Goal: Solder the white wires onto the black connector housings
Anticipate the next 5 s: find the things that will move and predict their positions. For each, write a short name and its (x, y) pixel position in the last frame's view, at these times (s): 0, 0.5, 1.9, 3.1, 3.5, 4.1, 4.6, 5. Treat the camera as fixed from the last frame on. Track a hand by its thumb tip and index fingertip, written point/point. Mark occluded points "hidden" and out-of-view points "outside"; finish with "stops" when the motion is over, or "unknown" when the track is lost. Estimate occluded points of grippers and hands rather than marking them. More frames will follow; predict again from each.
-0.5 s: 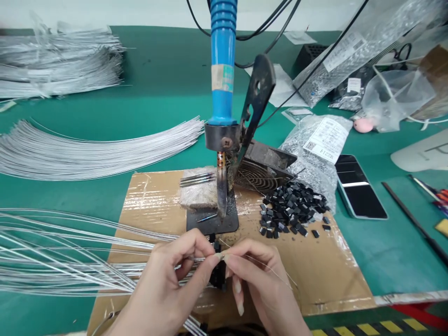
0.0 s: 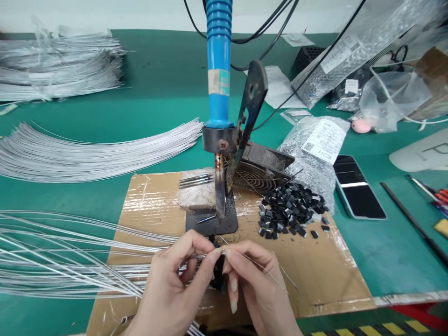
thin solder wire: (263, 268) (263, 271) (265, 266) (265, 276) (308, 270) (300, 268) (274, 268) (270, 271)
small black connector housing: hidden hidden hidden hidden (270, 236) (262, 239) (231, 244) (224, 246)
left hand: (219, 250)/(216, 265) (215, 247)/(212, 263) (216, 250)/(213, 264) (213, 247)/(211, 254) (212, 245)/(210, 244) (210, 246)/(211, 250) (214, 247)/(215, 254) (221, 252)/(221, 263)
right hand: (229, 250)/(221, 260) (228, 249)/(221, 262) (228, 251)/(225, 262) (238, 248)/(226, 250) (274, 241)/(271, 235) (262, 240)/(264, 239) (234, 239)/(231, 243) (228, 243)/(224, 246)

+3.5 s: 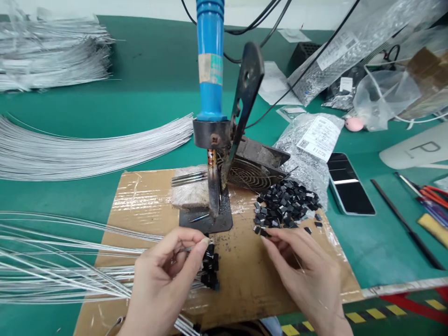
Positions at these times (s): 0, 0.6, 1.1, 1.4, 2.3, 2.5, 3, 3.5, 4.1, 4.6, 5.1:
thin solder wire: (301, 267) (294, 265) (268, 267) (264, 270) (245, 249) (244, 254) (253, 269) (260, 269) stops
small black connector housing: (264, 233) (256, 237) (225, 244) (218, 245) (221, 240) (220, 236) (218, 225) stops
left hand: (206, 244)/(204, 244) (203, 246)/(204, 250) (208, 247)/(208, 254) (215, 251)/(214, 263) (211, 243)/(209, 250) (209, 237)/(209, 245) (210, 228)/(209, 236) (210, 224)/(210, 231) stops
right hand: (268, 239)/(265, 233) (256, 238)/(258, 237) (228, 238)/(225, 242) (222, 242)/(218, 245) (253, 239)/(240, 220) (249, 243)/(245, 259) (229, 242)/(236, 261) (229, 238)/(236, 256) stops

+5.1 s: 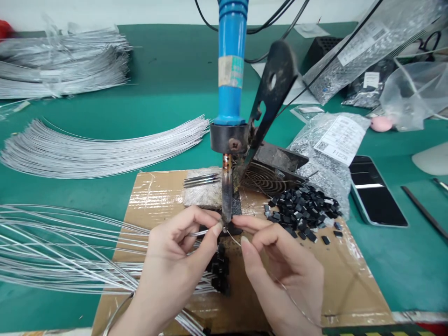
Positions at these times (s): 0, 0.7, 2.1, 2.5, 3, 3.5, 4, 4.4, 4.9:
thin solder wire: (277, 281) (275, 283) (273, 282) stops
left hand: (221, 228)/(221, 234) (220, 229)/(221, 236) (219, 231)/(222, 237) (220, 230)/(223, 238) (218, 231)/(222, 240) (239, 222)/(227, 224) (220, 233)/(224, 240) (218, 234)/(224, 244) (220, 233)/(222, 240)
right hand: (243, 241)/(250, 265) (240, 245)/(247, 263) (241, 244)/(244, 261) (241, 244)/(244, 261) (239, 245)/(240, 258) (239, 244)/(239, 256) (239, 244)/(239, 255) (240, 243)/(238, 253) (240, 240)/(241, 256)

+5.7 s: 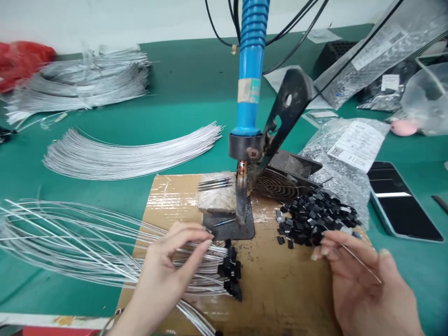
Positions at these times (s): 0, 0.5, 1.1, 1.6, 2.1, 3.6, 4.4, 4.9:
thin solder wire: (361, 262) (344, 255) (337, 253) (334, 254) (331, 255) (315, 296) (272, 294) (299, 262)
pair of white wires: hidden hidden (158, 157) (145, 170) (139, 171) (96, 219) (123, 237) (139, 224)
left hand: (203, 237)/(210, 240) (180, 171)/(182, 161) (157, 159)/(160, 158) (178, 165)/(177, 153) (166, 157)/(163, 153) (154, 236)/(152, 246) (213, 273)/(222, 267) (229, 251)/(224, 267)
right hand: (380, 246)/(334, 239) (354, 241)/(323, 239) (346, 241)/(321, 242) (341, 240)/(318, 244) (331, 239)/(312, 243) (278, 262)/(267, 276) (237, 268)/(239, 292) (310, 248)/(267, 249)

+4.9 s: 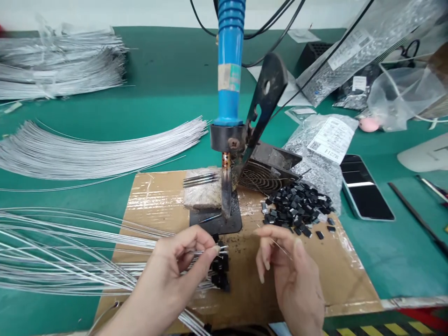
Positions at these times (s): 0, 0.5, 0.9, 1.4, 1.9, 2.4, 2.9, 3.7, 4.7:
thin solder wire: (283, 250) (266, 270) (268, 271) (270, 268) (270, 268) (268, 271) (268, 271) (269, 272) (276, 269)
left hand: (216, 246)/(212, 262) (218, 246)/(213, 259) (220, 249)/(215, 263) (221, 252)/(217, 270) (219, 251)/(215, 270) (217, 248)/(216, 264) (219, 246)/(218, 261) (218, 247)/(218, 258) (218, 252)/(220, 266)
right hand: (292, 237)/(253, 241) (234, 248)/(221, 251) (230, 250)/(225, 258) (232, 252)/(228, 265) (233, 253)/(228, 268) (233, 249)/(227, 259) (234, 246)/(226, 258) (230, 248)/(223, 253) (234, 251)/(230, 265)

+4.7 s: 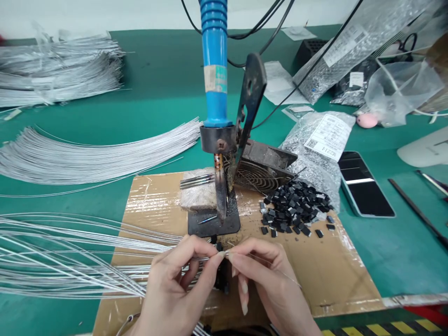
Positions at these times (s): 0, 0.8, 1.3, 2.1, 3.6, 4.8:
thin solder wire: (273, 270) (270, 268) (268, 271) (310, 279) (302, 287) (276, 278)
pair of white wires: (115, 229) (116, 228) (116, 228) (119, 227) (127, 226) (127, 225)
small black connector housing: hidden hidden hidden (273, 232) (263, 240) (230, 253)
left hand: (215, 253)/(218, 267) (214, 250)/(217, 263) (215, 251)/(216, 262) (212, 249)/(215, 251) (215, 249)/(215, 255) (225, 256)/(225, 264)
right hand: (230, 252)/(228, 266) (233, 250)/(226, 262) (233, 251)/(226, 261) (277, 237)/(277, 233) (267, 240)/(267, 239) (233, 249)/(228, 252)

